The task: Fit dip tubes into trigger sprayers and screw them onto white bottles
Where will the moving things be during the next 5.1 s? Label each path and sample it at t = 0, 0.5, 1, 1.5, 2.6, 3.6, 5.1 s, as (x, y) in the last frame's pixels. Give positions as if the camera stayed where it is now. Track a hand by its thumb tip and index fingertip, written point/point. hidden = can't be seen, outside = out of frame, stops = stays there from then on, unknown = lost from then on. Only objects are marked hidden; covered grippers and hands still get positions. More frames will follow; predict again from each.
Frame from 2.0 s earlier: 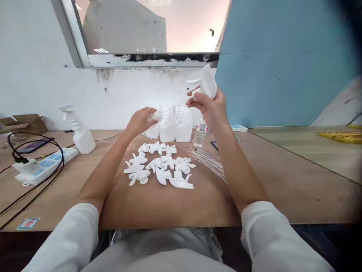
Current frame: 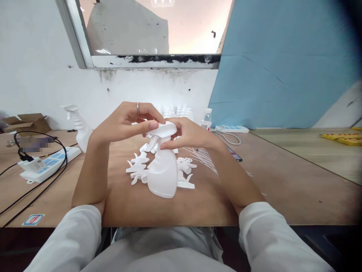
white plastic bottle: (163, 172) (166, 174) (164, 176) (164, 176) (165, 178) stops
left hand: (160, 126)/(164, 126) (156, 129)/(156, 127) (168, 133)/(154, 125) (167, 134)/(152, 126) (168, 137)/(149, 128) (168, 139)/(149, 129) (134, 103)/(139, 117)
right hand: (162, 148)/(160, 137) (164, 143)/(158, 148) (166, 148)/(155, 147) (167, 145)/(155, 147) (166, 147)/(158, 149) (164, 150)/(160, 152) (164, 148)/(153, 154)

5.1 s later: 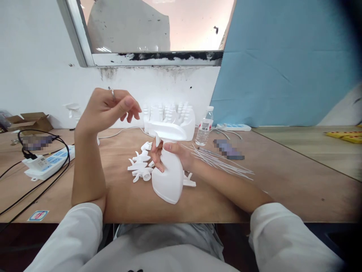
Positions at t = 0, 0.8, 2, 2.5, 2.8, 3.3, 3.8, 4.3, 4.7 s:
white plastic bottle: (168, 178) (120, 138) (95, 135) stops
white trigger sprayer with dip tube: (167, 131) (104, 95) (82, 110) stops
white trigger sprayer: hidden (158, 145) (158, 145) (158, 145) (158, 145) (159, 145) (165, 159) (166, 176) (162, 178)
left hand: (136, 100)/(141, 115) (97, 93)/(93, 96) (82, 107)/(70, 102) (145, 118)/(145, 119) (156, 151)/(162, 145) (156, 147)/(157, 144) (161, 168)/(165, 160) (169, 184)/(165, 174) (168, 185)/(165, 176)
right hand: (165, 146)/(155, 151) (193, 173)/(180, 164) (212, 173)/(192, 163) (193, 153)/(187, 149) (186, 156)/(179, 156) (182, 157)/(181, 156) (181, 145)/(178, 147) (173, 179)/(169, 179) (170, 182)/(167, 181)

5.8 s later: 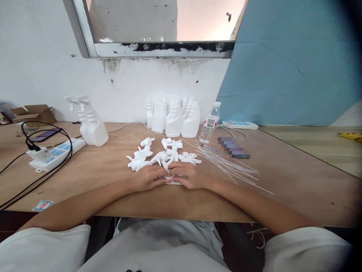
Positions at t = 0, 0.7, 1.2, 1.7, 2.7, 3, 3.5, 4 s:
thin white dip tube: hidden hidden hidden hidden (216, 150) (204, 129) (188, 142) (189, 142)
left hand: (167, 182)/(168, 179) (168, 183)/(165, 174) (169, 183)/(164, 176) (170, 183)/(172, 172) stops
right hand: (172, 180)/(169, 178) (172, 181)/(169, 178) (173, 181)/(166, 179) (212, 152)/(214, 155) (211, 129)/(207, 123) (199, 133)/(195, 136) (180, 155)/(176, 162) (180, 161)/(178, 168)

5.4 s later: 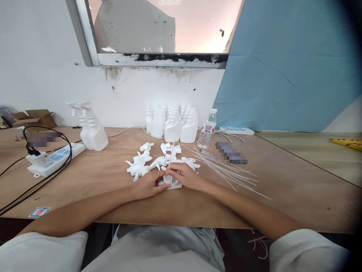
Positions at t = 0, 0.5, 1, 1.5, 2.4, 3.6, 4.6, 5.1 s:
white trigger sprayer: (169, 180) (181, 150) (222, 129) (255, 104) (259, 97) (209, 109) (172, 127) (169, 127)
thin white dip tube: (171, 153) (187, 139) (201, 127) (224, 106) (224, 108) hidden hidden hidden
white plastic bottle: (173, 128) (173, 128) (174, 128) (162, 115) (142, 116) (167, 155) (170, 168) (166, 170)
left hand: (170, 185)/(169, 179) (176, 157)/(176, 148) (170, 133)/(167, 127) (154, 118)/(152, 113) (134, 115)/(135, 109) (160, 149)/(164, 138) (154, 158)/(159, 157) (170, 128)/(168, 119)
right hand: (166, 172)/(168, 176) (188, 146)/(189, 146) (227, 121)/(230, 122) (263, 91)/(255, 94) (268, 78)/(258, 82) (205, 99)/(217, 105) (175, 131)/(170, 121) (168, 141)/(171, 118)

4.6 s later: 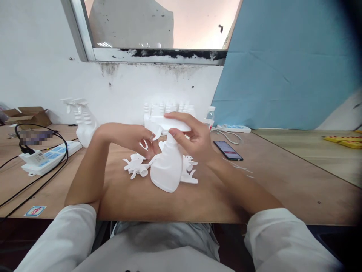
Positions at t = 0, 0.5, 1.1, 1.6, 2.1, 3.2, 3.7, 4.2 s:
left hand: (151, 157)/(156, 155) (167, 126)/(165, 117) (166, 122)/(164, 120) (166, 126)/(159, 127) (168, 128)/(160, 128) (169, 130)/(160, 130) (168, 127)/(159, 128) (134, 89)/(136, 89)
right hand: (173, 129)/(167, 119) (165, 139)/(168, 116) (171, 135)/(154, 138) (162, 145)/(159, 133) (161, 144)/(158, 146) (161, 144)/(158, 144) (161, 142)/(160, 144) (156, 155)/(148, 140)

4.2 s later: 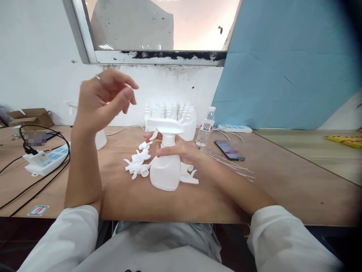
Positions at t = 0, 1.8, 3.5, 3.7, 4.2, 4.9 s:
white trigger sprayer: (166, 127) (91, 106) (96, 106) stops
white plastic bottle: (166, 168) (102, 132) (105, 133) stops
white trigger sprayer: (145, 145) (145, 145) (150, 139) (167, 138) (171, 179) (166, 184)
left hand: (136, 91)/(138, 90) (94, 104)/(86, 103) (151, 142)/(154, 139) (165, 147)/(168, 140) (166, 186)/(169, 172) (164, 200)/(168, 184)
right hand: (157, 155)/(149, 140) (191, 124)/(190, 133) (184, 150)/(184, 152) (180, 140)/(179, 143) (174, 176)/(167, 177) (172, 185)/(169, 183)

